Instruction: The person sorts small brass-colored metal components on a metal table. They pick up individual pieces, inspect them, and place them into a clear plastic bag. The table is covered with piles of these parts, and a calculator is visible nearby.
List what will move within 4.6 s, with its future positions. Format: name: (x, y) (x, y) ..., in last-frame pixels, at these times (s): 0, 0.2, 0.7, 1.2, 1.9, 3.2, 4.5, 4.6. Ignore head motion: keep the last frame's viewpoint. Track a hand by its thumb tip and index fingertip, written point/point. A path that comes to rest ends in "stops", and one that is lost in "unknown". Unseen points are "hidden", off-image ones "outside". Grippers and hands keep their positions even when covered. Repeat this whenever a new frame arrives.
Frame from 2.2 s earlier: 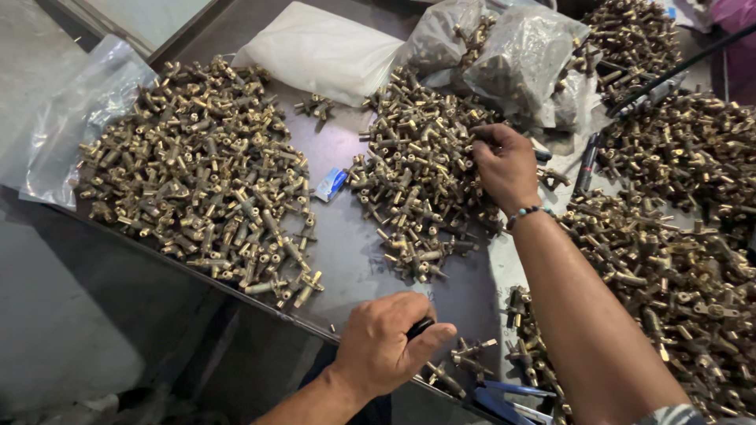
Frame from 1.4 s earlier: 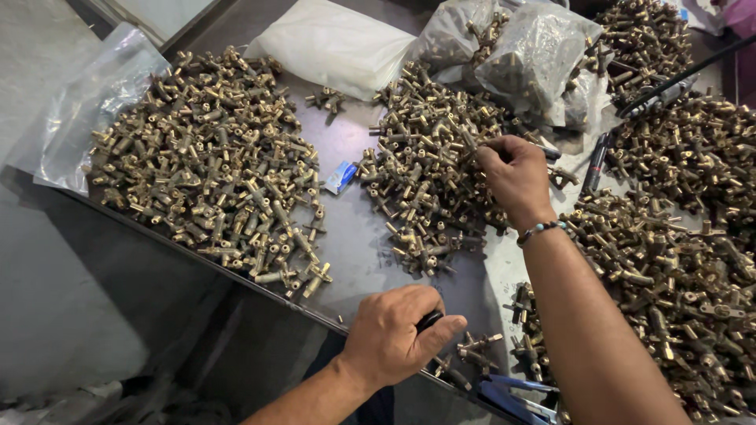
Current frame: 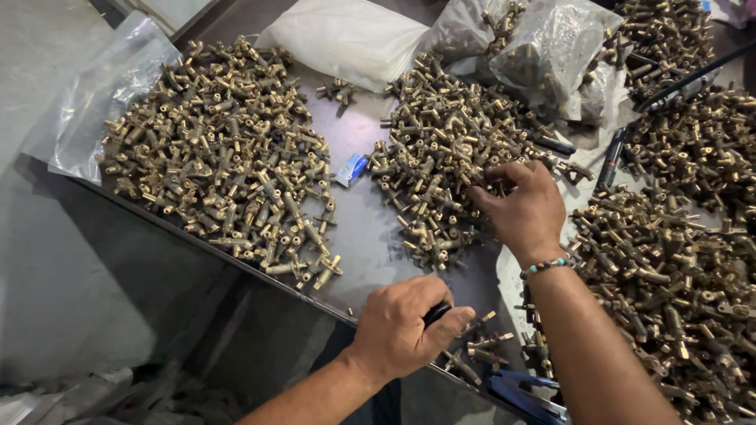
small black tool: (436, 313) (436, 313) (437, 316) (442, 323) (443, 327) (441, 328) (425, 324) (429, 325)
brass valve part: (494, 187) (496, 192) (476, 209) (496, 335) hidden hidden hidden hidden
brass valve part: hidden hidden hidden hidden hidden hidden (470, 304) (474, 333)
left hand: (473, 312)/(441, 311) (473, 312)/(442, 311) (472, 316)/(440, 314) (477, 329)/(445, 320) (480, 335)/(437, 325) (476, 331)/(438, 326) (454, 325)/(439, 320) (455, 326)/(438, 320)
right hand: (475, 193)/(492, 179) (476, 188)/(491, 181) (480, 220)/(493, 214) (475, 352)/(476, 329) (478, 194)/(487, 194) (465, 169)/(480, 151) (478, 318)/(478, 306) (471, 344)/(473, 323)

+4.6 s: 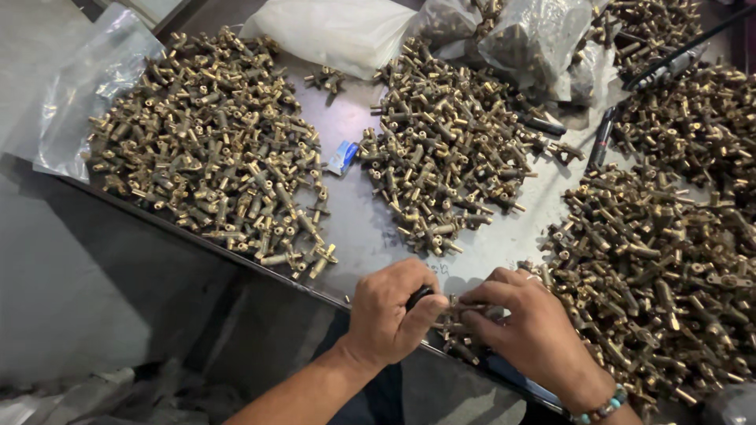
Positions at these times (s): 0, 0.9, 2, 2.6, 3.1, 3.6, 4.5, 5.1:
small black tool: (419, 296) (425, 299) (426, 298) (431, 302) (423, 280) (415, 288) hidden hidden
brass valve part: hidden hidden hidden (447, 253) (471, 255) (466, 262) (398, 200) hidden
left hand: (444, 295)/(429, 292) (457, 300)/(432, 296) (457, 294)/(437, 295) (467, 299)/(434, 301) (415, 257)/(428, 273) (458, 290)/(440, 270) (414, 204)/(412, 184) (414, 244)/(411, 233)
right hand: (464, 316)/(465, 296) (429, 240)/(438, 234) (459, 312)/(460, 307) (470, 253)/(471, 252) (493, 234)/(490, 257) (493, 243)/(484, 257) (412, 262)/(425, 249) (440, 261)/(458, 226)

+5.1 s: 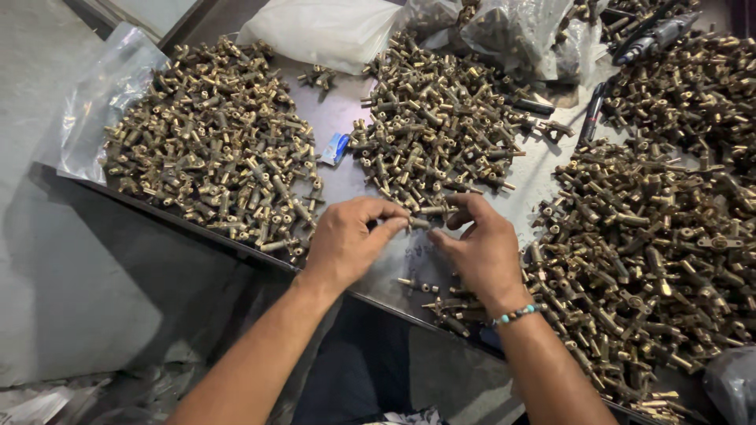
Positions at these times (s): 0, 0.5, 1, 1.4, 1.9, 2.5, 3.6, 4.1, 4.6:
brass valve part: (417, 222) (443, 219) hidden hidden hidden hidden hidden hidden hidden
left hand: (404, 218)/(402, 209) (431, 226)/(428, 207) (452, 228)/(445, 220) (425, 178)/(416, 151) (436, 134)/(433, 112) (445, 112)/(447, 107) (439, 250)/(430, 247) (452, 90)/(460, 81) (449, 95)/(460, 87)
right hand: (433, 236)/(449, 202) (452, 226)/(465, 205) (476, 210)/(486, 189) (466, 216)/(477, 205) (459, 212)/(470, 201) (470, 184)/(486, 166) (476, 184)/(469, 178) (477, 181)/(474, 173) (478, 178)/(475, 172)

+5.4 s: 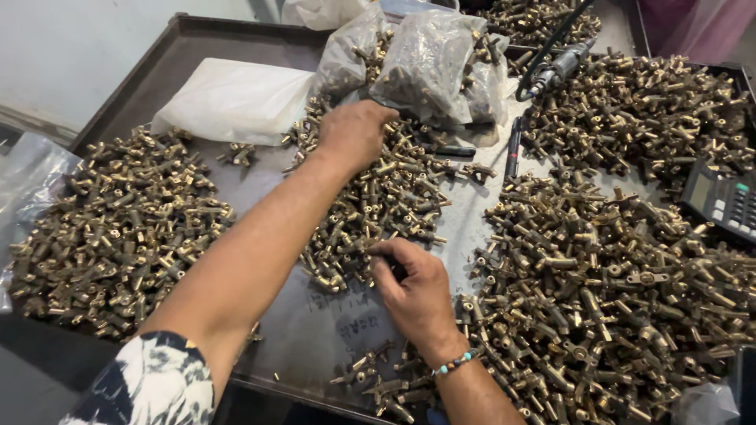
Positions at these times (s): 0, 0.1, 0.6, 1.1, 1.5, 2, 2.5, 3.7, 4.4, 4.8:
brass valve part: hidden hidden hidden (402, 218) (354, 194) hidden hidden hidden hidden hidden
brass valve part: hidden hidden hidden hidden hidden hidden (405, 159) (409, 214) hidden hidden
left hand: (381, 129)/(396, 116) (380, 131)/(391, 122) (395, 132)/(396, 127) (375, 222)/(377, 213) (339, 203)/(338, 188) (419, 188)/(422, 185) (408, 174)/(401, 156) (385, 205)/(390, 199) (390, 216)/(388, 190) (417, 238)/(422, 239)
right hand: (377, 260)/(375, 250) (379, 261)/(377, 251) (380, 257)/(377, 246) (408, 224)/(404, 212) (461, 220)/(471, 205) (460, 218)/(473, 204) (453, 219)/(468, 205) (415, 229)/(417, 213) (449, 222)/(469, 201) (467, 221)/(487, 198)

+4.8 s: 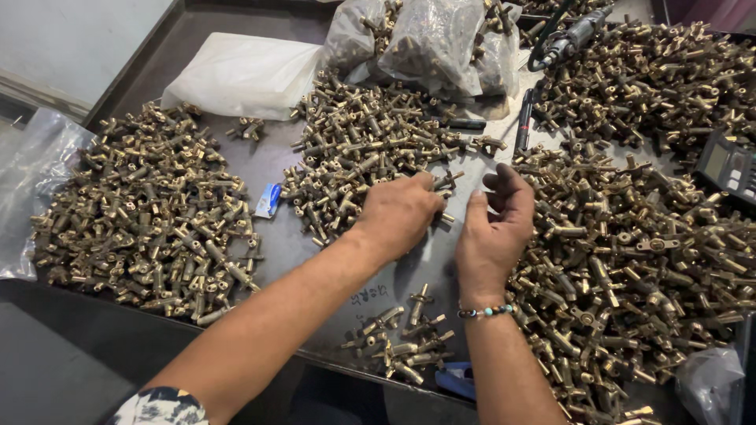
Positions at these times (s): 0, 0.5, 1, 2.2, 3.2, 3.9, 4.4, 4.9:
brass valve part: hidden hidden hidden (348, 157) (396, 206) hidden hidden hidden
left hand: (430, 209)/(434, 211) (394, 177)/(400, 185) (339, 155)/(344, 151) (333, 138)/(343, 135) (376, 206)/(382, 198) (294, 185)/(290, 168) (329, 227)/(325, 220) (332, 245)/(337, 235)
right hand: (480, 191)/(500, 167) (455, 193)/(467, 175) (421, 208)/(428, 188) (406, 215)/(414, 197) (408, 209)/(414, 191) (373, 219)/(380, 192) (361, 233)/(370, 212) (370, 219)/(367, 203)

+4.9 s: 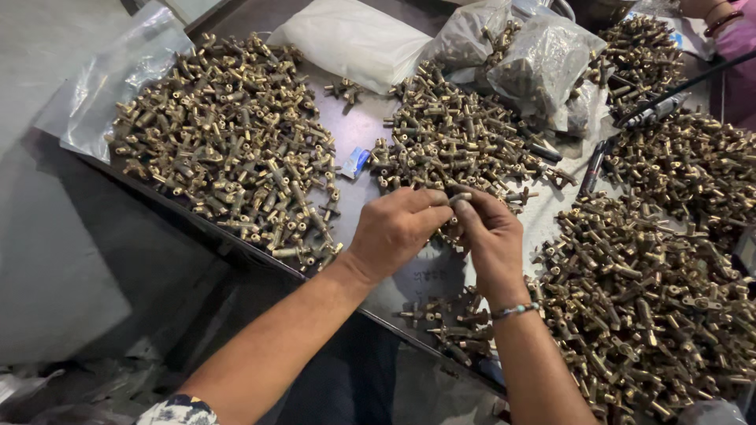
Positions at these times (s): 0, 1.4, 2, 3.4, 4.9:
left hand: (438, 216)/(450, 209) (420, 186)/(420, 176) (423, 191)/(420, 180) (421, 182)/(423, 163) (444, 195)/(450, 187)
right hand: (460, 206)/(459, 191) (450, 303)/(452, 282) (458, 293)/(458, 277) (482, 276)/(476, 271) (477, 213)/(479, 201)

